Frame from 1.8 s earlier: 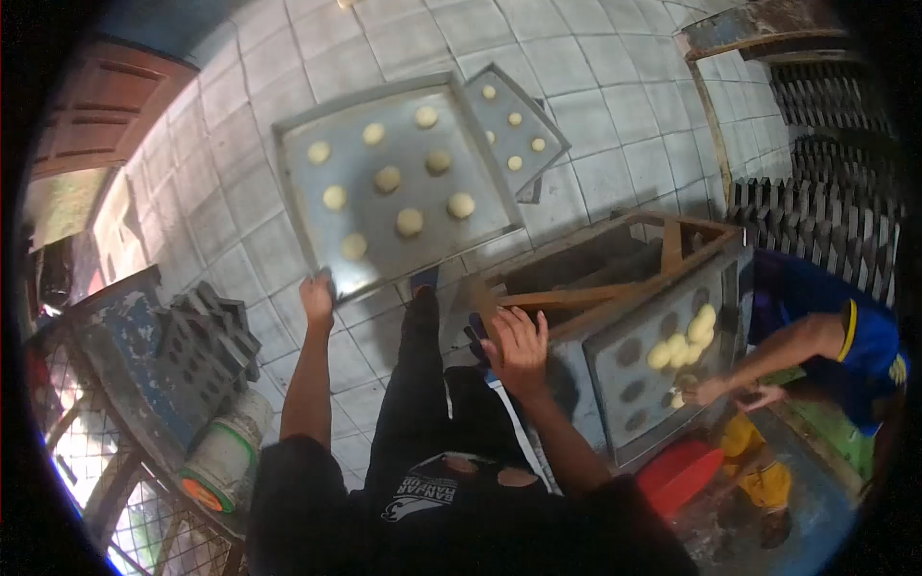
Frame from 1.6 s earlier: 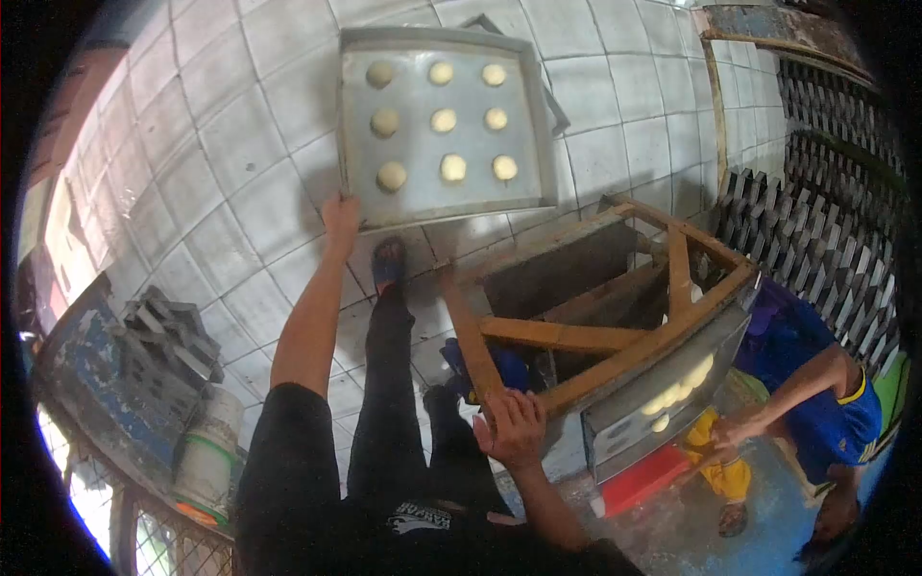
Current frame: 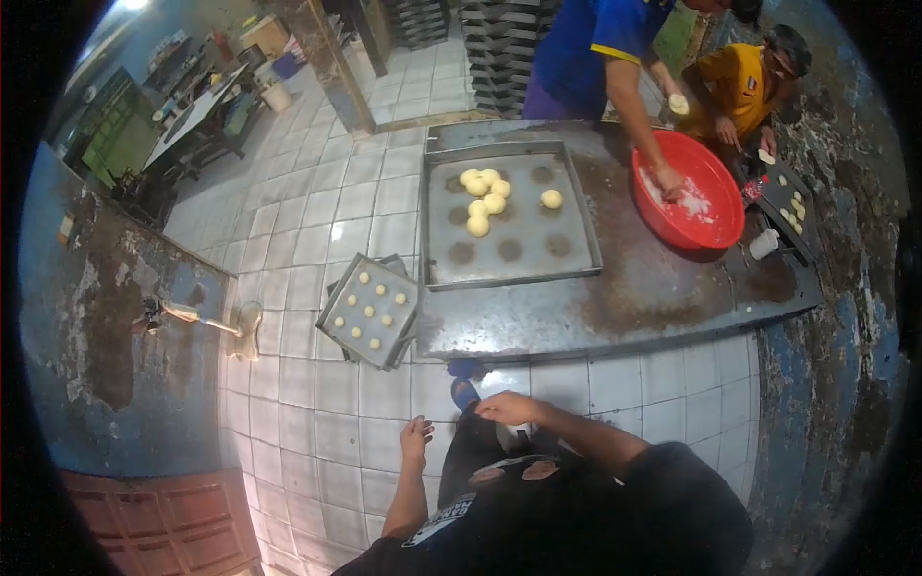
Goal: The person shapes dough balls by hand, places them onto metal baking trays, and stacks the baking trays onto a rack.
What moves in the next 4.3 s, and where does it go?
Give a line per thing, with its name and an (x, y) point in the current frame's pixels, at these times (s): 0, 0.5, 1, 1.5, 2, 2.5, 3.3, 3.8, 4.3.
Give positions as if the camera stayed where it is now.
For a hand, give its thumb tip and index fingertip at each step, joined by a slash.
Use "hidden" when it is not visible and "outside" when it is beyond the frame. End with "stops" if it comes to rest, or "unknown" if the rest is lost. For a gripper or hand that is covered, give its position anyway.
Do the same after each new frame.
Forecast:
pale yellow dough ball: (550, 199) (549, 197) (556, 242) (671, 271) (658, 276) (633, 220) (704, 229) (679, 297) (657, 259)
left hand: (421, 418)/(425, 415) (485, 313)/(484, 307) (549, 226)/(549, 227) (672, 239)/(668, 245) (680, 276)/(668, 260) (656, 218)/(638, 204) (717, 233)/(702, 221) (701, 294)/(685, 284) (678, 255)/(659, 245)
right hand: (483, 414)/(479, 410) (558, 200)/(561, 201) (566, 228)/(564, 219) (692, 260)/(685, 250) (686, 217)/(681, 212) (668, 193)/(664, 189) (728, 234)/(718, 216) (712, 210)/(706, 199) (680, 202)/(676, 194)

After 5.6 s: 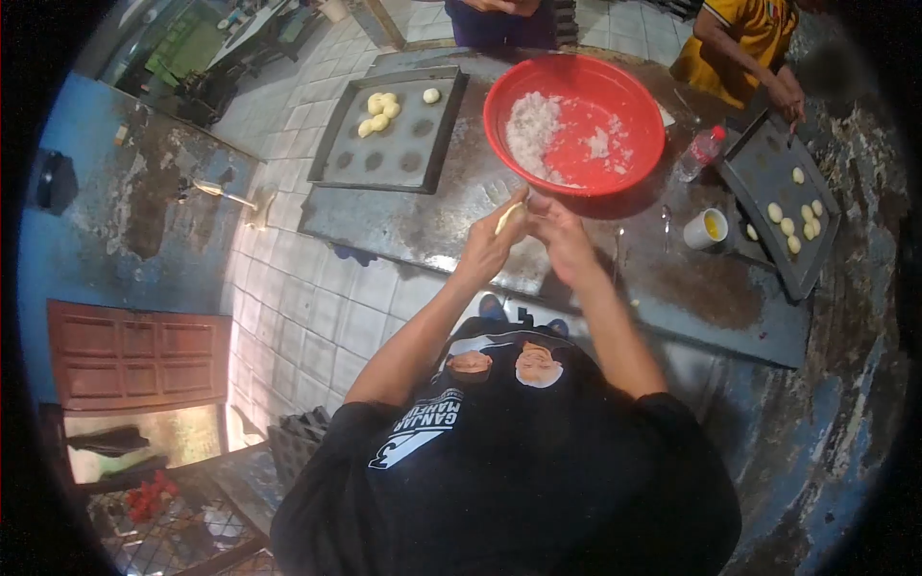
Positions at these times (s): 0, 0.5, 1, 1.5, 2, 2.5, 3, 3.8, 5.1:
pale yellow dough ball: (509, 219) (469, 236) (386, 198) (396, 162) (405, 157) stops
pale yellow dough ball: (392, 109) (392, 109) (392, 109) (392, 109) (392, 109) (378, 166) (477, 237) (459, 164) (475, 243)
left hand: (522, 214)/(520, 196) (486, 235)/(486, 221) (371, 178)/(396, 169) (327, 200)/(331, 196) (318, 216)/(323, 213) (343, 180)/(355, 177) (462, 197)/(476, 214) (468, 171)/(468, 150) (489, 245)/(495, 230)
right hand: (528, 214)/(529, 206) (479, 233)/(470, 212) (387, 187)/(390, 189) (387, 162)/(391, 147) (386, 107)/(395, 113) (373, 163)/(381, 154) (473, 231)/(479, 218) (599, 145)/(605, 146) (493, 236)/(510, 211)

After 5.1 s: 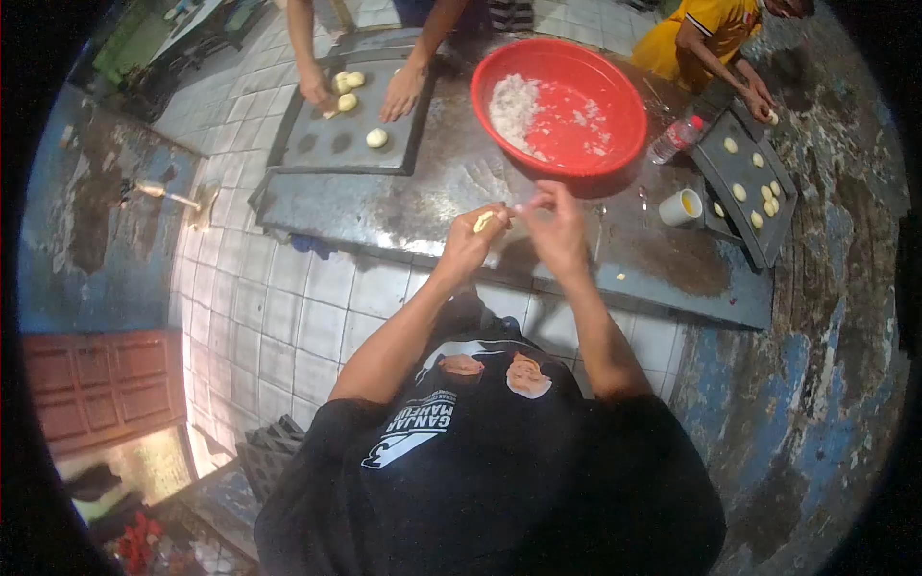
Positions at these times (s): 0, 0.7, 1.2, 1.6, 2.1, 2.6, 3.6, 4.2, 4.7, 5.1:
pale yellow dough ball: (484, 222) (381, 207) (329, 142) (333, 143) stops
pale yellow dough ball: (347, 102) (347, 102) (347, 102) (347, 102) (319, 126) (411, 212) (432, 134) (491, 111) (506, 174) (490, 209)
left hand: (507, 223)/(506, 208) (349, 188)/(380, 181) (290, 201)/(290, 195) (270, 225)/(272, 223) (279, 187)/(284, 183) (389, 190)/(406, 202) (447, 138)/(441, 120) (504, 112)/(489, 99) (518, 190)/(511, 161) (515, 202)/(520, 195)
right hand: (518, 212)/(533, 187) (363, 209)/(374, 196) (318, 142)/(325, 128) (316, 143)/(320, 134) (317, 128)/(324, 123) (404, 218)/(409, 208) (535, 109)/(535, 101) (502, 107)/(492, 91) (520, 173)/(528, 145) (517, 223)/(532, 201)

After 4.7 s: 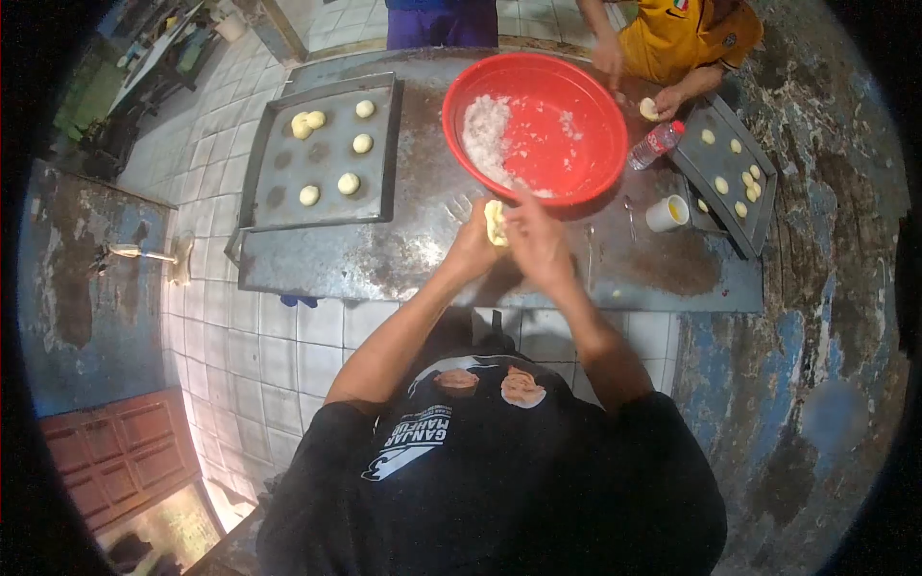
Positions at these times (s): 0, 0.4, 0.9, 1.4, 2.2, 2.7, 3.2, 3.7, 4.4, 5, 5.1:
pale yellow dough ball: (496, 223) (486, 268) (398, 274) (293, 232) (280, 208) (274, 197) stops
pale yellow dough ball: (316, 120) (316, 120) (316, 120) (316, 120) (316, 120) (316, 120) (317, 127) (350, 231) (415, 192) (474, 161) (485, 157)
left hand: (512, 242)/(500, 210) (514, 264)/(516, 251) (401, 264)/(416, 253) (267, 224)/(274, 219) (229, 260)/(233, 255) (235, 268)/(240, 264) (237, 279)/(242, 275) (339, 215)/(361, 222) (464, 283)/(466, 268) (491, 169)/(484, 152) (499, 164)/(493, 147)
right hand: (513, 226)/(517, 193) (518, 283)/(530, 256) (408, 278)/(411, 250) (278, 219)/(283, 220) (262, 197)/(260, 190) (307, 144)/(314, 145) (319, 127)/(328, 123) (348, 233)/(351, 220) (449, 271)/(448, 262) (555, 192)/(557, 187) (552, 174)/(556, 172)

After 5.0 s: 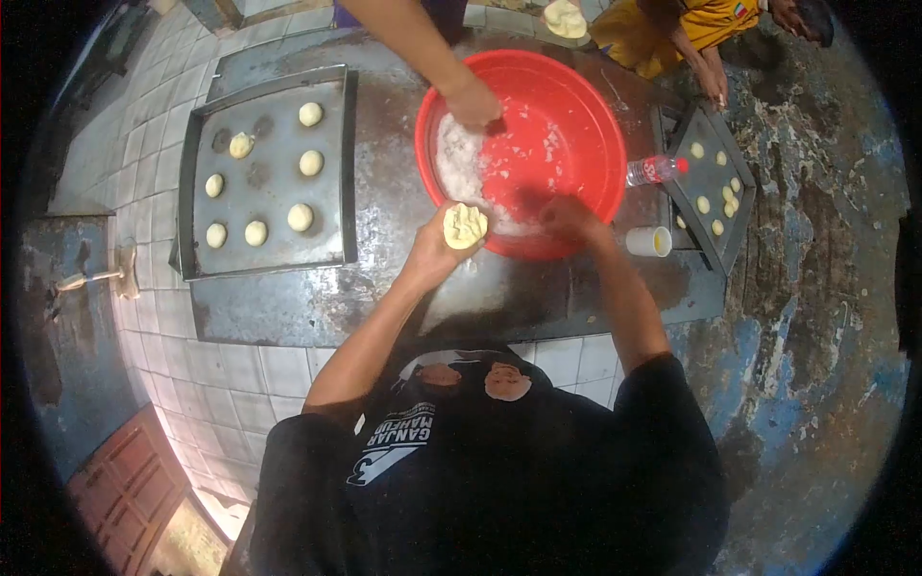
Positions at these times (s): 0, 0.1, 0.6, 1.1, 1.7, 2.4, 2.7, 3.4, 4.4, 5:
pale yellow dough ball: (464, 226) (478, 224) (528, 261) (542, 349) (492, 382) (274, 284) (233, 183) (256, 174) stops
pale yellow dough ball: (241, 145) (241, 145) (241, 145) (241, 145) (241, 145) (241, 145) (241, 145) (238, 150) (490, 350) (408, 253)
left hand: (486, 242)/(476, 216) (497, 237)/(488, 212) (540, 263)/(522, 240) (559, 346)/(550, 317) (513, 385)/(501, 349) (252, 265)/(272, 249) (212, 271)/(204, 259) (205, 291)/(195, 279) (458, 344)/(447, 312) (430, 275)/(423, 235)
right hand: (542, 232)/(544, 223) (543, 217)/(546, 211) (544, 267)/(539, 242) (560, 352)/(567, 325) (503, 371)/(495, 358) (263, 269)/(257, 274) (233, 187)/(231, 171) (224, 150)/(222, 142) (499, 368)/(498, 347) (552, 144)/(549, 131)

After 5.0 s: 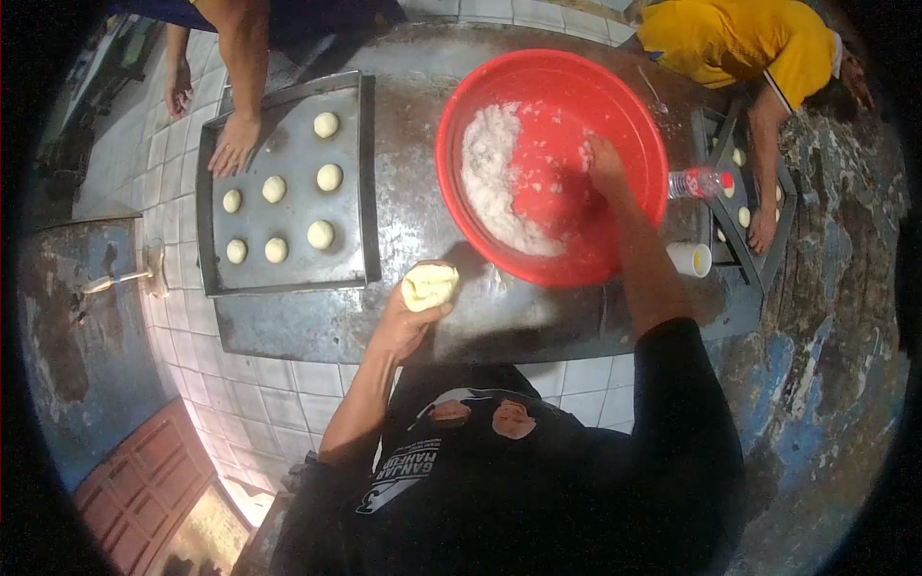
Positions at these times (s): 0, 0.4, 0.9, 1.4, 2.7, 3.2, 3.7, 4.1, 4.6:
pale yellow dough ball: (429, 285) (408, 247) (420, 286) (530, 344) (480, 448) (444, 450) (294, 330) (256, 144) (256, 145)
left hand: (452, 312)/(445, 267) (429, 264)/(421, 229) (448, 297)/(425, 266) (542, 347)/(530, 323) (507, 456)/(504, 432) (474, 462)/(461, 416) (259, 319)/(279, 284) (218, 295)/(213, 280) (254, 312)/(261, 308)
right hand: (587, 153)/(585, 139) (533, 186)/(531, 178) (529, 194)/(523, 185) (548, 378)/(542, 354) (501, 459)/(493, 440) (460, 464)/(446, 443) (270, 316)/(269, 316) (242, 155)/(252, 134) (243, 143)/(254, 118)

